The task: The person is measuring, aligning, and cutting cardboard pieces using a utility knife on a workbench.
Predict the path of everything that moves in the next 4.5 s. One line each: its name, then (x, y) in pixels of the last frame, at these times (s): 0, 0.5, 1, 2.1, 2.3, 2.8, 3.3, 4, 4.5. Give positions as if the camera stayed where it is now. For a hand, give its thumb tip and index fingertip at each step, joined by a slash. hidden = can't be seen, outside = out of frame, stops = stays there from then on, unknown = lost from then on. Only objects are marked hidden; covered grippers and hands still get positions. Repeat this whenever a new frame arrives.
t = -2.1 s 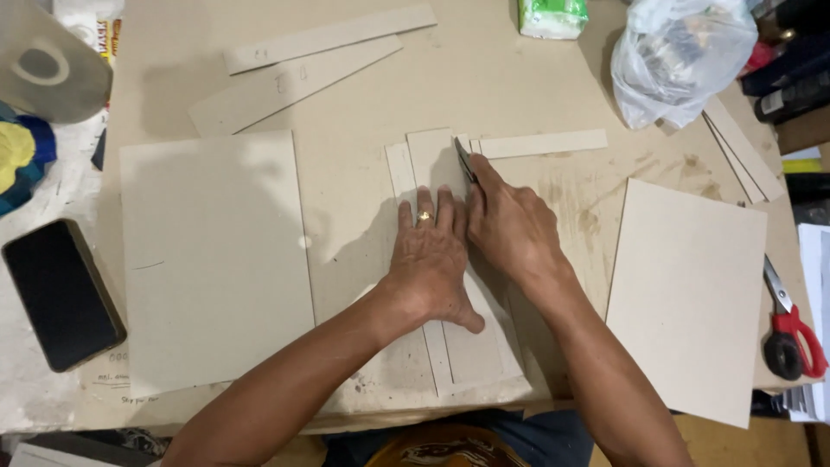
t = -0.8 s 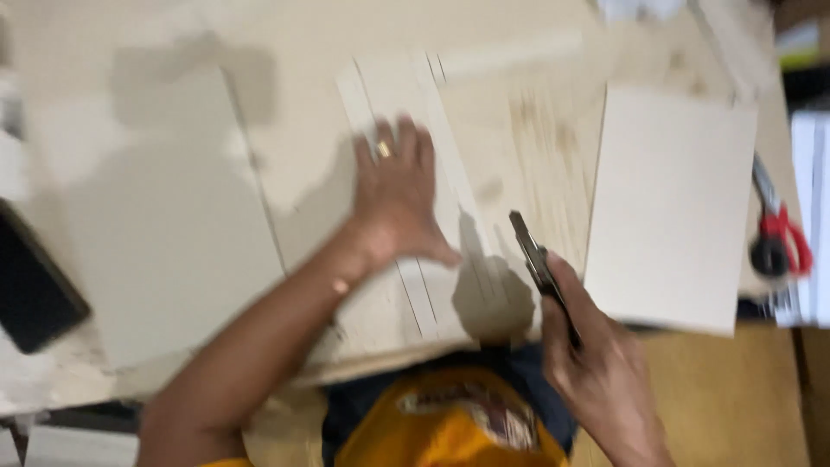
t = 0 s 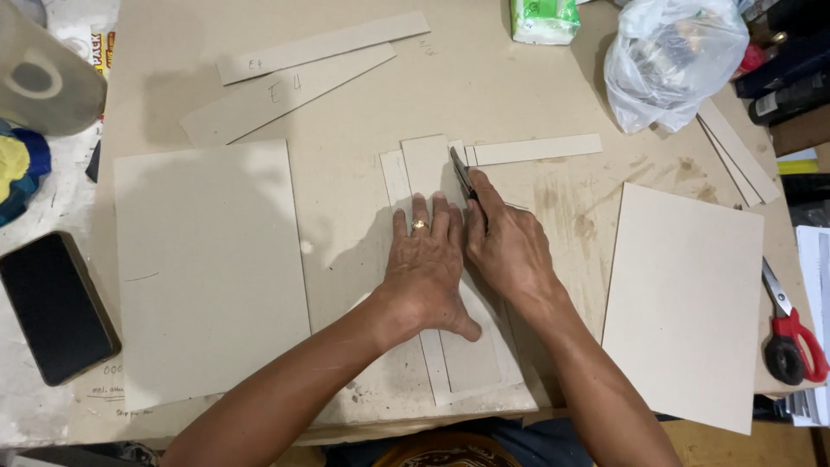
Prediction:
utility knife: (466, 184) (489, 288) (532, 431) (564, 324) (540, 328) (510, 243) (465, 177) (541, 262) (540, 318)
right hand: (472, 206)/(470, 172) (497, 325)/(496, 279) outside/(547, 410) (544, 354)/(565, 316) (522, 354)/(535, 320) (508, 268)/(517, 227) (472, 198)/(470, 165) (508, 300)/(555, 241) (507, 357)/(551, 286)

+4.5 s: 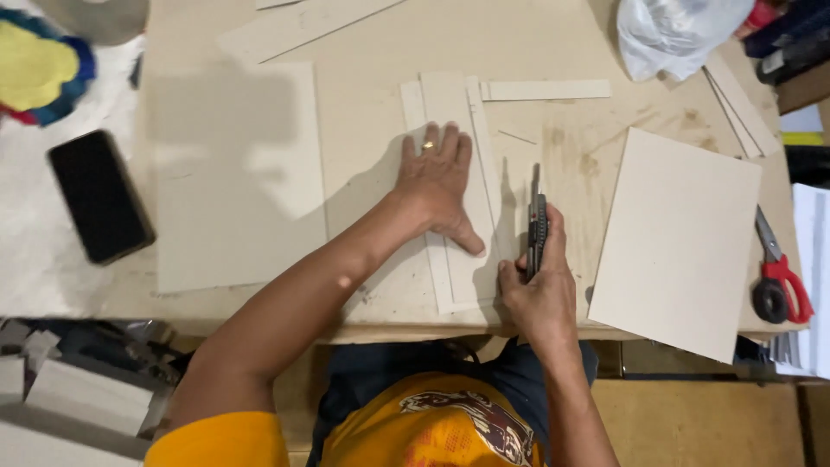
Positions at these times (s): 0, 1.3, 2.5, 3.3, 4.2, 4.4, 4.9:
utility knife: (537, 223) (559, 236) hidden (603, 198) stops
wide cardboard guide strip: (458, 189) (458, 189) (449, 162) (418, 186) (412, 193) stops
short cardboard strip with line marks: (546, 90) (546, 90) (550, 89) (566, 266) stops
thin cardboard offcut strip: (493, 192) (349, 32) hidden hidden hidden hidden hidden
left hand: (480, 259)/(463, 140) (319, 78)/(330, 73) (414, 83)/(402, 51) (497, 294)/(487, 228) (447, 277)/(396, 210) stops
right hand: (504, 267)/(549, 203) (535, 259)/(568, 227) (525, 111)/(529, 87) (533, 283)/(529, 250) (521, 283)/(511, 257) (522, 284)/(509, 259) (521, 281)/(506, 264)

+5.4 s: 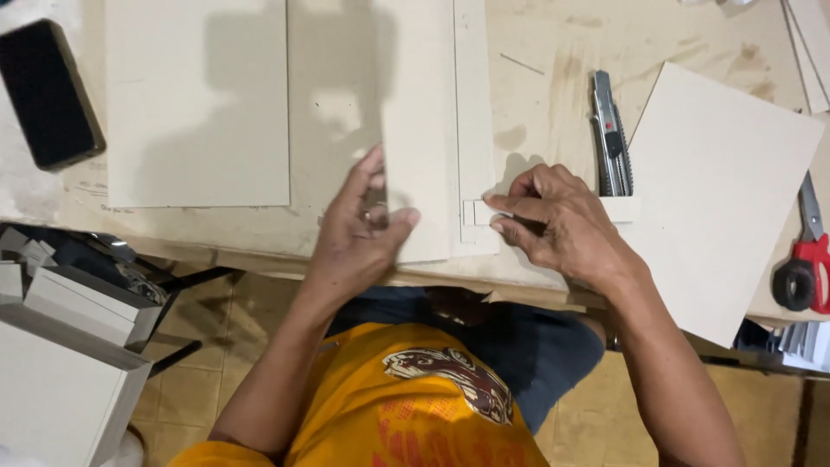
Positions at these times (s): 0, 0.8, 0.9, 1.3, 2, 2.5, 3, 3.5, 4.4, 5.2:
wide cardboard guide strip: (415, 110) (437, 105) (437, 104) (436, 109) (438, 111) stops
left hand: (398, 219)/(369, 154) (439, 204)/(407, 150) (443, 204)/(408, 149) (460, 248)/(459, 217) (459, 242)/(455, 220) (458, 244)/(456, 222) (459, 243)/(457, 221) (460, 241)/(458, 220) (461, 241)/(461, 221) (460, 242)/(468, 213)

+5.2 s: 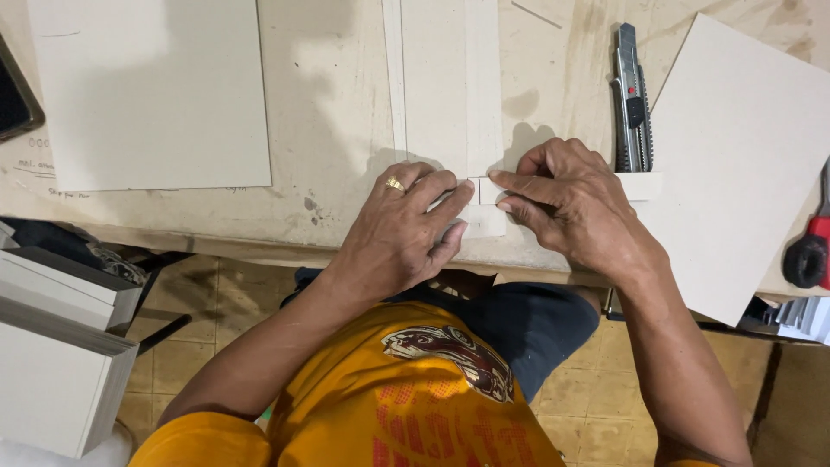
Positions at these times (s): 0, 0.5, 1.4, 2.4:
short cardboard strip with line marks: (564, 188) (564, 189) (636, 28) outside
left hand: (461, 223)/(471, 191) (459, 225)/(468, 194) (453, 199)/(475, 59) (453, 203)/(471, 53)
right hand: (502, 205)/(489, 184) (502, 205)/(489, 186) (568, 67)/(552, 29) outside

